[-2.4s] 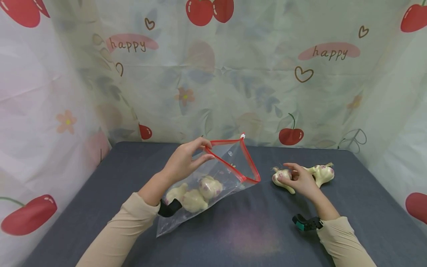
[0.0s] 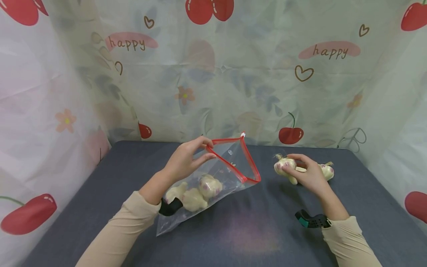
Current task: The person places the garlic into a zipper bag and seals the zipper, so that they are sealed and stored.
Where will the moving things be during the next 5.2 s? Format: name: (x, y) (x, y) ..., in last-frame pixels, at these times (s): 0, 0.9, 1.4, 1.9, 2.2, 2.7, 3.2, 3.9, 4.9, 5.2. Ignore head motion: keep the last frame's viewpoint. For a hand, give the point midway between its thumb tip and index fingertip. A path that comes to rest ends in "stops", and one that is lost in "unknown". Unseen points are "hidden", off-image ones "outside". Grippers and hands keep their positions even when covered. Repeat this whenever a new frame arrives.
garlic bulb: (285, 167) (284, 162) (282, 159) (278, 157) (274, 157) (265, 159) (254, 162) (246, 164) (229, 186) (229, 186)
right hand: (282, 160) (282, 156) (282, 153) (278, 152) (273, 152) (265, 154) (255, 156) (246, 158) (242, 163) (247, 164)

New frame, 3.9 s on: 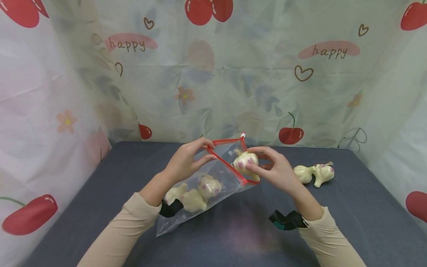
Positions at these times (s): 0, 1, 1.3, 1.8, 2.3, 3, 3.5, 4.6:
garlic bulb: (246, 164) (229, 187) stops
right hand: (246, 158) (242, 163) (247, 164) (261, 163) (274, 161) (303, 156) (311, 159) (303, 168)

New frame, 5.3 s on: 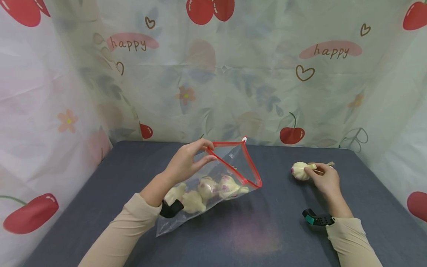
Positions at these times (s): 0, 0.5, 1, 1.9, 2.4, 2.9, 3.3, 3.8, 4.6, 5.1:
garlic bulb: (301, 171) (297, 167) (293, 162) (286, 157) (283, 156) (276, 157) (268, 157) (256, 159) (241, 163) (232, 165)
right hand: (304, 164) (301, 160) (298, 157) (292, 152) (290, 151) (284, 151) (276, 152) (264, 154) (247, 157) (238, 160)

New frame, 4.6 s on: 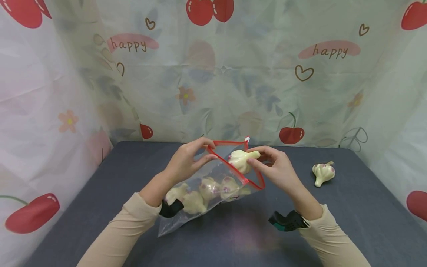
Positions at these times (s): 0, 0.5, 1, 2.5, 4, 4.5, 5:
garlic bulb: (240, 162) (231, 164) (226, 166) (216, 170) (217, 173) stops
right hand: (247, 156) (238, 159) (235, 162) (266, 161) (312, 157) (326, 160) (325, 165)

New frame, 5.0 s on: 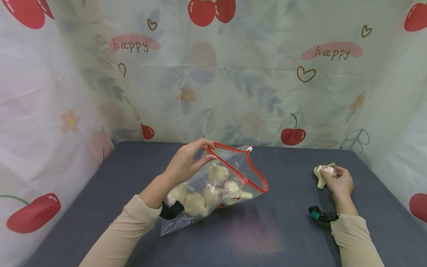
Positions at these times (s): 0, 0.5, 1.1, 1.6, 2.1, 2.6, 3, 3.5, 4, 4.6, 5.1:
garlic bulb: (325, 174) (324, 173) (320, 166) (316, 162) (312, 159) (306, 156) (302, 154) (295, 151) (286, 151) (272, 152) (259, 157)
right hand: (327, 167) (325, 167) (321, 160) (317, 156) (313, 154) (306, 150) (302, 148) (296, 146) (286, 146) (274, 149) (262, 153)

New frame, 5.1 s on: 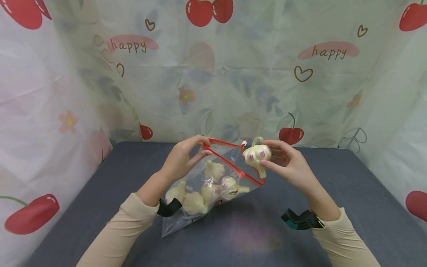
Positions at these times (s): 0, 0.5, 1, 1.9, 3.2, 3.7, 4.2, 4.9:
clear zipper bag with red seal: (210, 183) (210, 183) (210, 184) (210, 186) (214, 192) stops
garlic bulb: (230, 188) (229, 188) (229, 188) (229, 190) (232, 195) (232, 197) (231, 195) (228, 195)
garlic bulb: (214, 171) (214, 172) (214, 172) (214, 173) (216, 179) (221, 180) (218, 178) (223, 175)
garlic bulb: (257, 156) (248, 158) (239, 161) (202, 196) (207, 201) (212, 212) (214, 206) (212, 206)
left hand: (211, 151) (211, 151) (211, 151) (213, 151) (226, 163) (243, 178) (264, 223) (249, 231)
right hand: (260, 152) (251, 155) (241, 158) (236, 166) (247, 153) (252, 154) (254, 157) (262, 162)

